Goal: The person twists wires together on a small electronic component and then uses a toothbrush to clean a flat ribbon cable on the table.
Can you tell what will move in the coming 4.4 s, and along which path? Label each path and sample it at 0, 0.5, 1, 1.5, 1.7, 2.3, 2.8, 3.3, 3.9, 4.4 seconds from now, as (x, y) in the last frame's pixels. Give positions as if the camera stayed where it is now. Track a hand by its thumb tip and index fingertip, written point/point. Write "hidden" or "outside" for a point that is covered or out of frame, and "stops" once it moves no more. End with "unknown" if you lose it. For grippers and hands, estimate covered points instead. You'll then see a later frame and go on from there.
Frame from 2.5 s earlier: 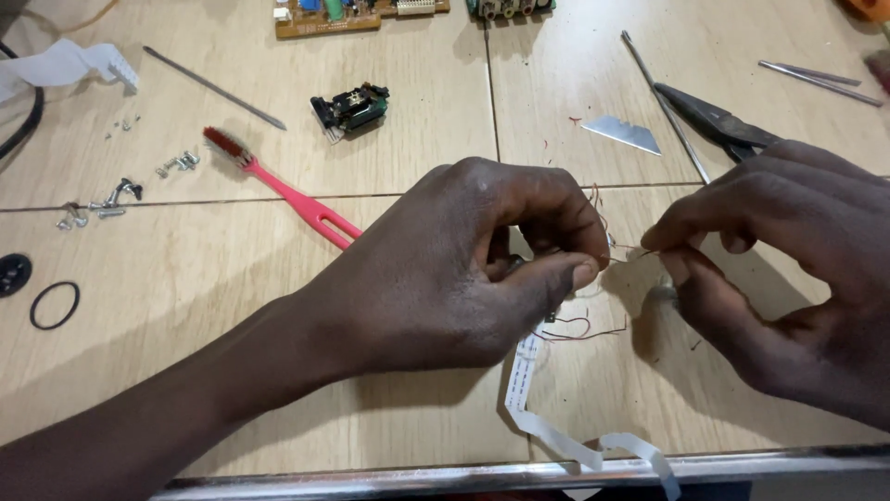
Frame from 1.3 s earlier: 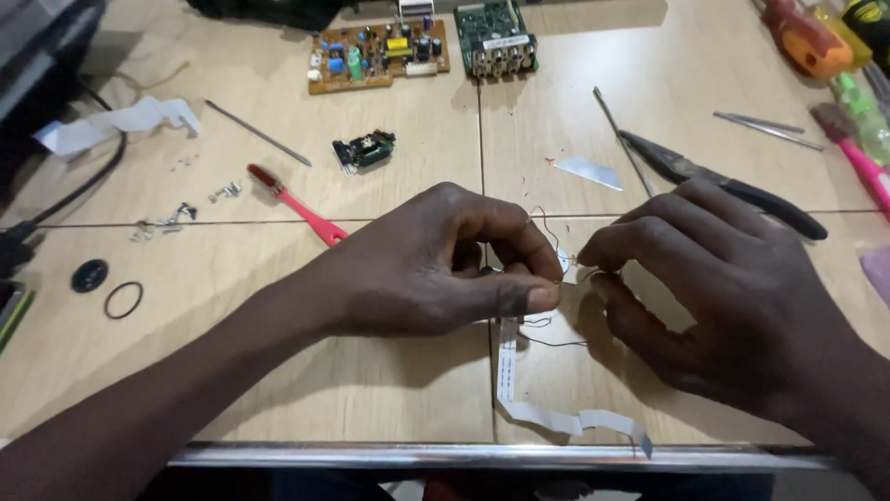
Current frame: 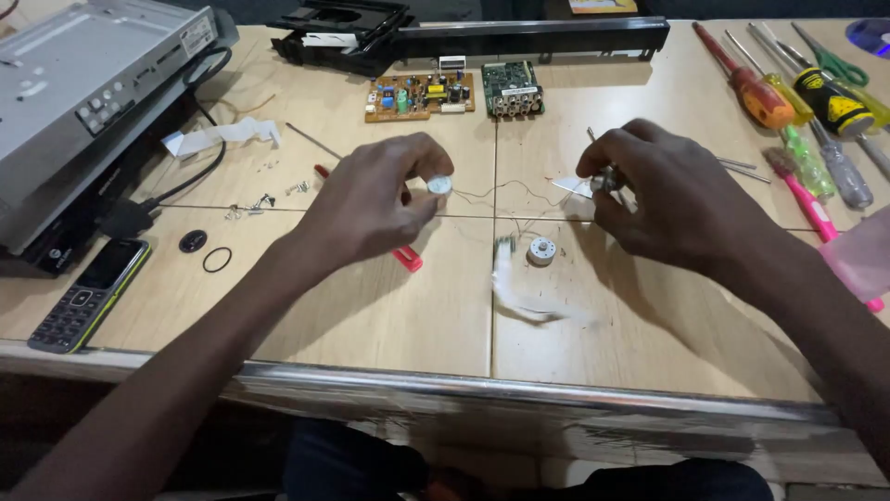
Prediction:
white ribbon cable with wired motors: (506, 250) (505, 215) stops
short piece of thin wire: (460, 307) (460, 307) (460, 307) (460, 307) (461, 302) hidden hidden hidden hidden (623, 134)
left hand: (441, 201)/(444, 179) (434, 172)/(455, 153) (451, 168)/(457, 144) (422, 140)/(437, 109) (421, 132)/(428, 106) (382, 136)/(385, 125) (383, 141)/(389, 128) (383, 119)/(379, 125) (464, 194)/(471, 173) (448, 247)/(460, 221)
right hand: (603, 201)/(587, 175) (599, 184)/(584, 161) (575, 171)/(571, 145) (568, 240)/(555, 230) (503, 326)/(494, 306) (560, 216)/(555, 209) (630, 117)/(637, 121) (607, 120)/(630, 133) (625, 135)/(621, 129) (587, 222)/(585, 216)

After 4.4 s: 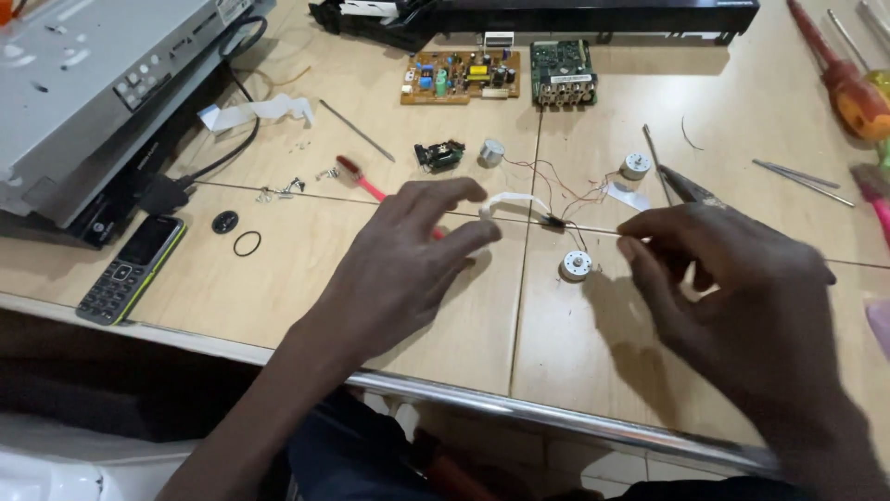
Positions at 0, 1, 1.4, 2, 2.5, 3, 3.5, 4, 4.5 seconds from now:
red toothbrush: (375, 192) (375, 192) (375, 192) (375, 192) (387, 206) (464, 188) (496, 309) (438, 330) (454, 358)
white ribbon cable with wired motors: (547, 216) (520, 255) (512, 247) (508, 233) (451, 298) (507, 250) (512, 262) (518, 263) (513, 255)
left hand: (474, 258)/(489, 233) (414, 297)/(418, 274) (417, 306)/(424, 288) (414, 339)/(451, 307) (392, 346)/(414, 327) (377, 328)/(379, 317) (381, 323)/(383, 321) (386, 340)/(389, 328) (407, 375)/(394, 328)
right hand: (629, 249)/(627, 242) (554, 259)/(538, 263) (565, 248)/(560, 261) (543, 247)/(542, 243) (436, 210)/(435, 204) (539, 206)/(516, 190) (542, 335)/(518, 317) (510, 383)/(477, 355) (515, 395)/(489, 386)

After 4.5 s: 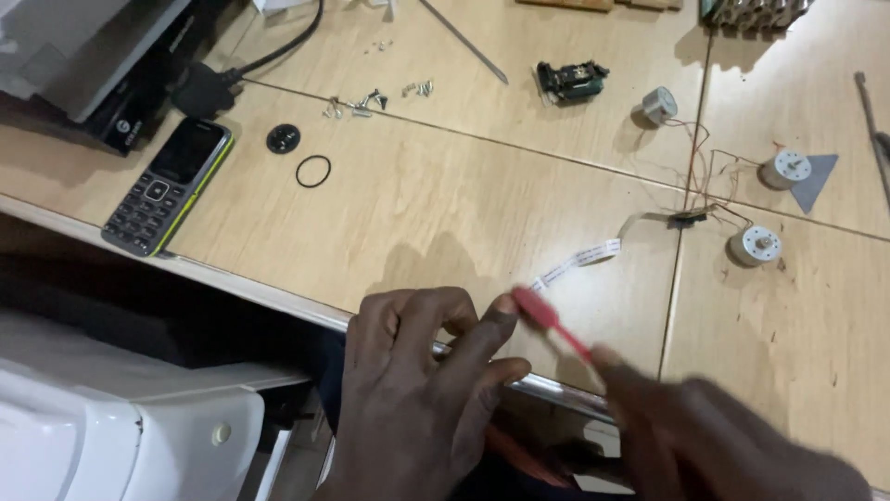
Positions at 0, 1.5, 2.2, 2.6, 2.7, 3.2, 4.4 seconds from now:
red toothbrush: (573, 341) (868, 118) (772, 162) (748, 99) (837, 62) (584, 276) hidden
white ribbon cable with wired motors: (654, 218) (644, 190) (651, 193) (626, 180) (626, 177) (616, 179) (605, 166)
utility knife blade: (815, 180) (816, 174) (796, 173) stops
left hand: (521, 359)/(509, 300) (493, 373)/(486, 277) (493, 378)/(481, 276) (486, 384)/(480, 283) (481, 383)/(479, 280) (479, 380)/(477, 280) (477, 365)/(473, 274)
right hand: (636, 391)/(598, 373) (802, 179)/(839, 150) (726, 242)/(745, 218) (725, 165)/(755, 123) outside/(865, 102) (662, 291)/(613, 247) unknown

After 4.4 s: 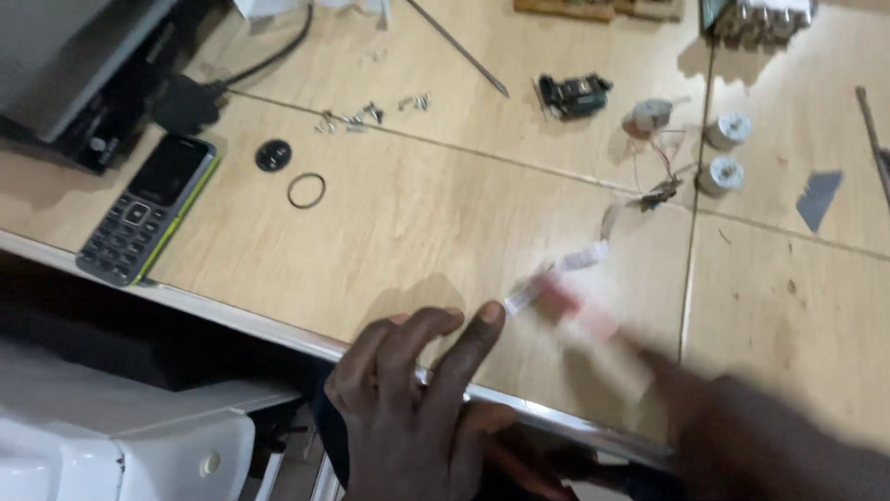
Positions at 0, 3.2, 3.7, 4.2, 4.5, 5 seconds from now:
white ribbon cable with wired motors: (633, 202) (632, 229) (646, 232) (645, 205) (655, 212) (631, 199)
left hand: (501, 416)/(490, 310) (499, 420)/(488, 334) (505, 425)/(495, 334) (506, 416)/(492, 333) (554, 307)/(563, 273) (609, 260)/(617, 236)

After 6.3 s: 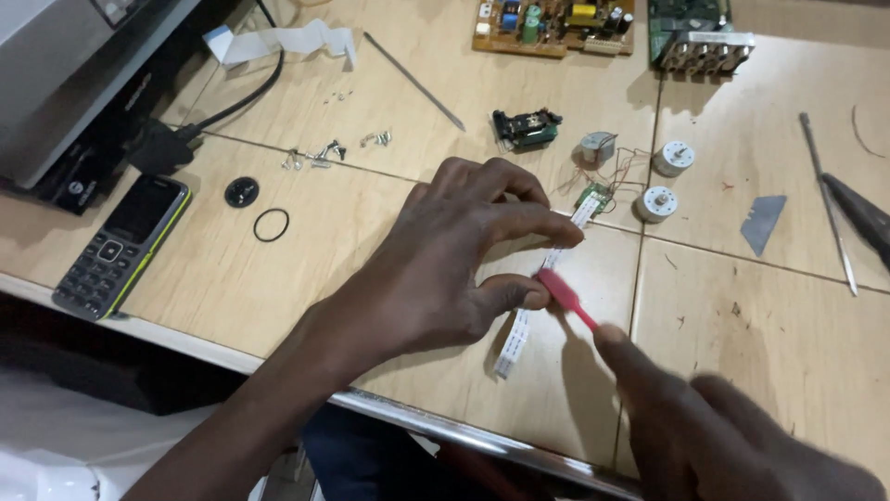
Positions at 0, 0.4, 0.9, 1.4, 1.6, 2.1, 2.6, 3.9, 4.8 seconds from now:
red toothbrush: (585, 317) (596, 284) (598, 284) (599, 286) (594, 294) (600, 278) (575, 311) (586, 318) (578, 340)
left hand: (544, 300)/(576, 240) (547, 306)/(580, 241) (541, 307)/(577, 237) (542, 309)/(579, 239) (543, 308)/(580, 238) (542, 308)/(578, 235) (543, 305)/(580, 237) (528, 360)/(586, 240) (525, 359)/(583, 235)
right hand: (654, 436)/(608, 323) (650, 383)/(609, 309) (658, 374)/(610, 300) (663, 381)/(614, 302) (652, 386)/(608, 308) (669, 383)/(620, 293) (644, 379)/(601, 308) (664, 395)/(607, 341) (672, 387)/(612, 343)

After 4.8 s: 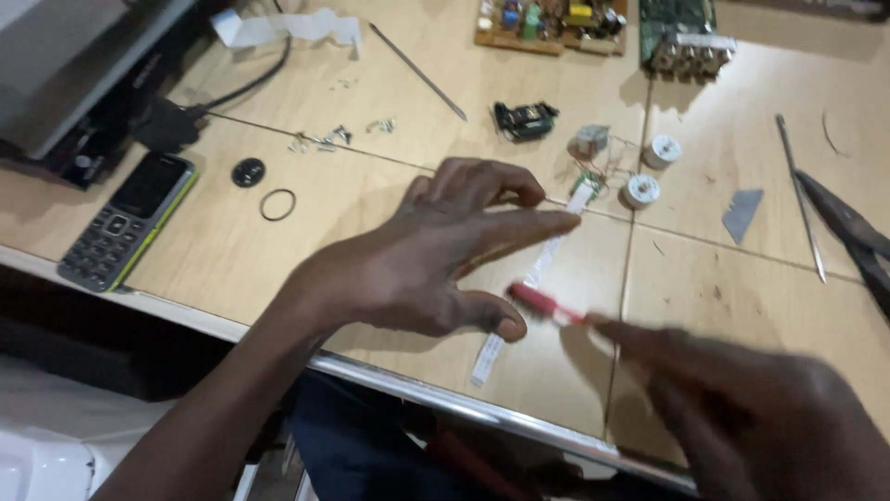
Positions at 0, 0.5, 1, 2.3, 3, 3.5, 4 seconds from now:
red toothbrush: (567, 315) (560, 330) (560, 343) (741, 298) (738, 360) (738, 360) hidden
pink plastic bottle: hidden hidden hidden hidden outside (888, 358) (641, 269)
left hand: (518, 335)/(574, 220) (515, 334)/(573, 221) (513, 356)/(574, 218) (515, 358)/(576, 222) (519, 359)/(578, 231) (527, 358)/(586, 222) (529, 358)/(585, 219)
right hand: (653, 359)/(598, 320) (649, 381)/(593, 337) (637, 387)/(586, 342) (750, 335)/(733, 295) outside (774, 317)/(793, 244) (631, 279)/(617, 225)

